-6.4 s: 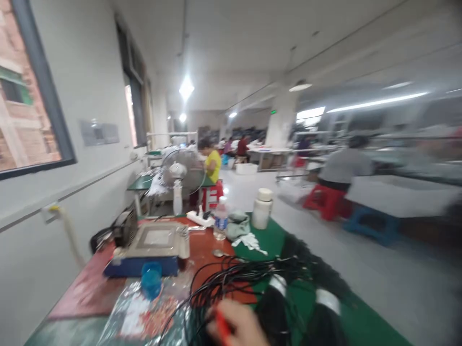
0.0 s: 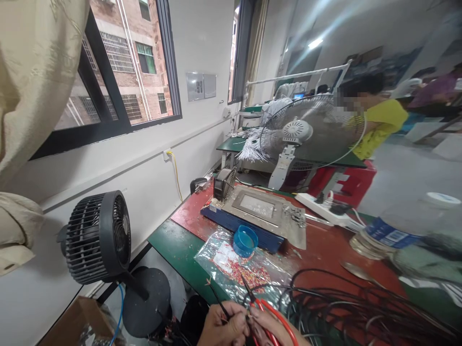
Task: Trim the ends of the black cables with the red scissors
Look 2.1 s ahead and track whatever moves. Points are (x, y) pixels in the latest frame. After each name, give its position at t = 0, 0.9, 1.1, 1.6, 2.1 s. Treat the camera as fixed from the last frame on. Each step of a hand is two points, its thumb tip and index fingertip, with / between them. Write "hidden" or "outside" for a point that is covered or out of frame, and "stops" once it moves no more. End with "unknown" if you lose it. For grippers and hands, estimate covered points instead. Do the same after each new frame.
left hand: (243, 315)/(247, 329) (245, 319)/(250, 332) (242, 316)/(247, 329) (243, 311)/(244, 322) (241, 306)/(242, 316)

